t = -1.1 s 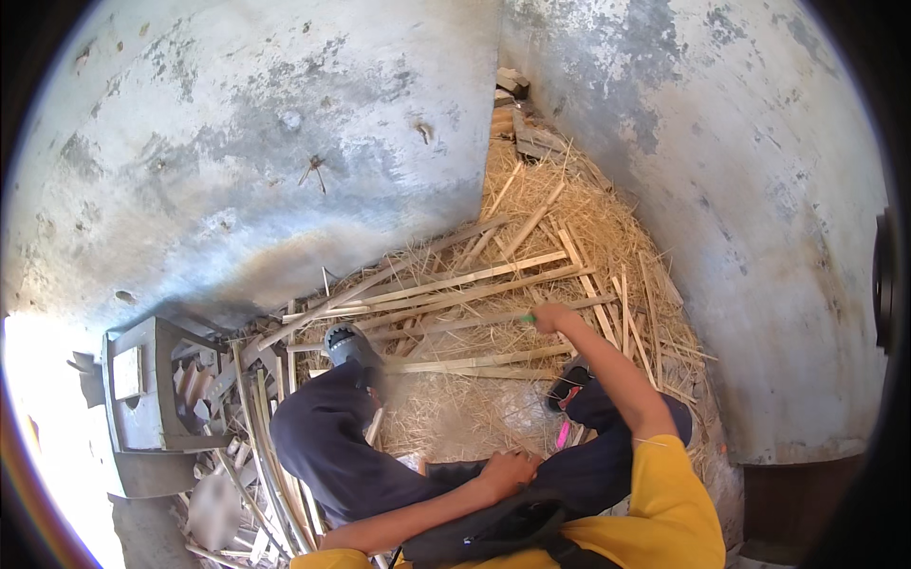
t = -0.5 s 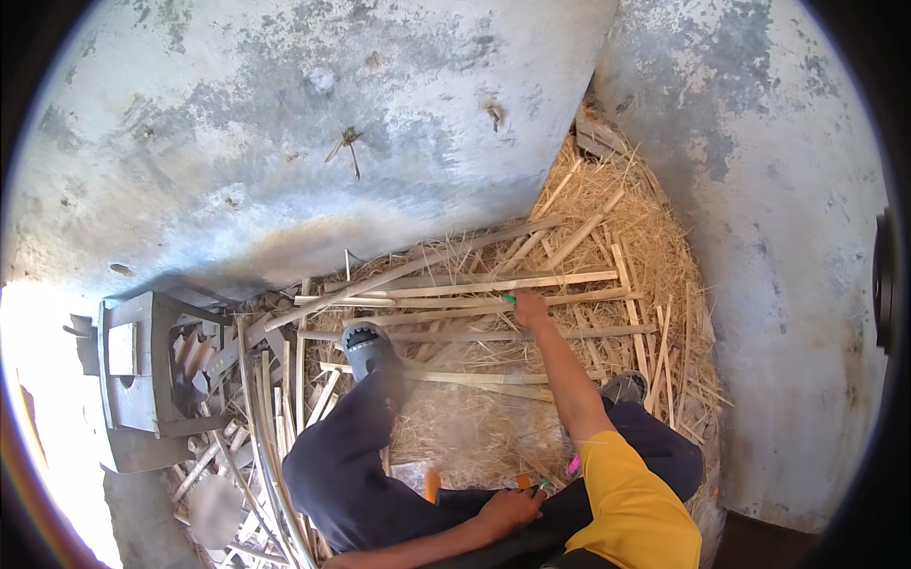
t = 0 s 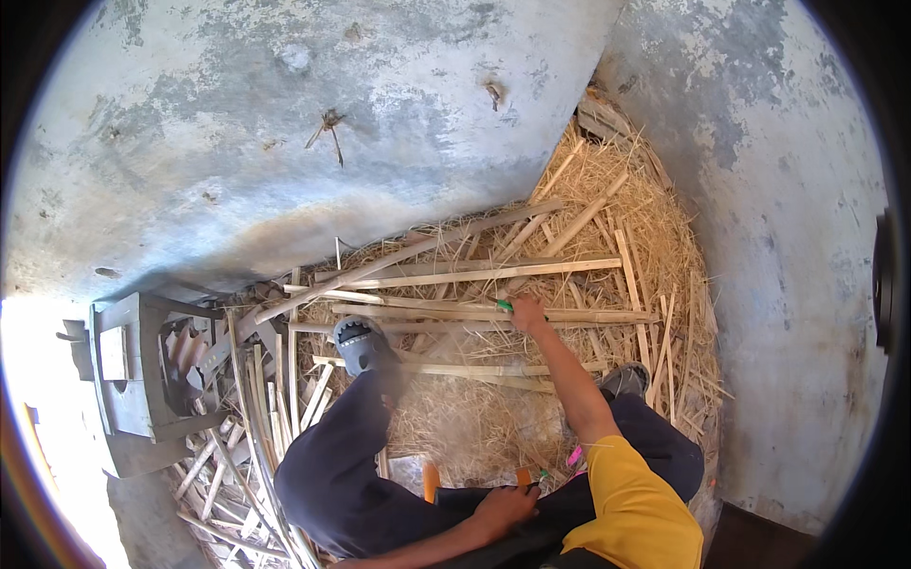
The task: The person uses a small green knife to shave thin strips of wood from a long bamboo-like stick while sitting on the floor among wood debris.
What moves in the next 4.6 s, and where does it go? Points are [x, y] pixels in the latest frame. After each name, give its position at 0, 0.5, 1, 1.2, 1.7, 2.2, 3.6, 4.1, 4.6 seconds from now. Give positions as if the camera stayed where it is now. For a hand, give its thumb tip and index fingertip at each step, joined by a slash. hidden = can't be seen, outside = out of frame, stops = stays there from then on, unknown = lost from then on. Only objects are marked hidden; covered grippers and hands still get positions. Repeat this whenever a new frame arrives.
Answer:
small green knife: [507, 306] [519, 286] [518, 274] [518, 268] [520, 289] [532, 283] [489, 244] [495, 271] [510, 255]
wide pale bamboo strip: [458, 266] [458, 266] [470, 266] [471, 267] [472, 282] [473, 274] [461, 277] [472, 275] [472, 273]
right hand: [514, 313]/[509, 303] [525, 291]/[519, 272] [528, 284]/[524, 264] [525, 278]/[523, 261] [519, 295]/[520, 283] [528, 298]/[534, 287] [485, 254]/[490, 237] [497, 280]/[494, 265] [503, 261]/[505, 250]

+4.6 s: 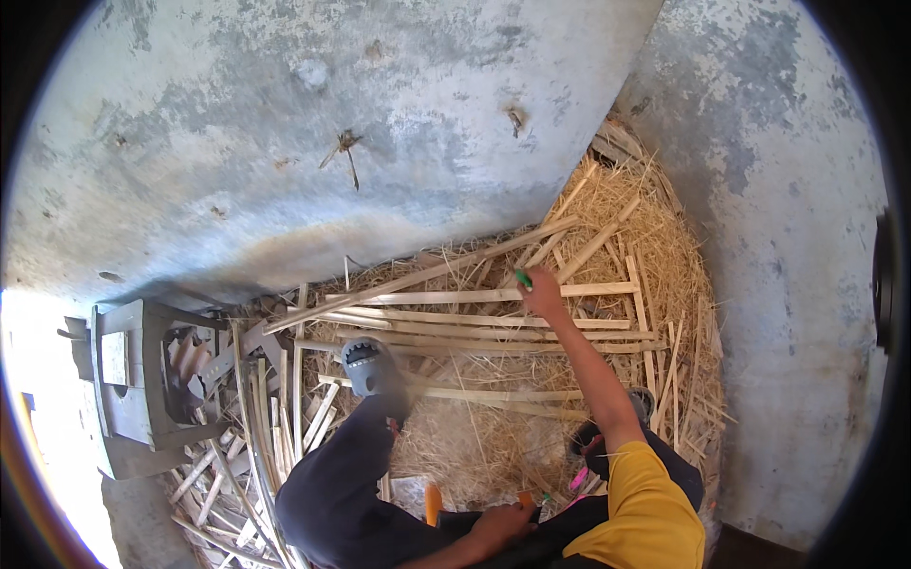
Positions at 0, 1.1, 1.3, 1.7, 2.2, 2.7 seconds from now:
small green knife: [524, 280] [512, 332] [513, 318] [513, 312] [503, 329] [507, 335]
right hand: [517, 286]/[519, 274] [512, 340]/[513, 321] [509, 327]/[513, 311] [516, 326]/[512, 307] [502, 339]/[502, 323] [507, 345]/[505, 327]

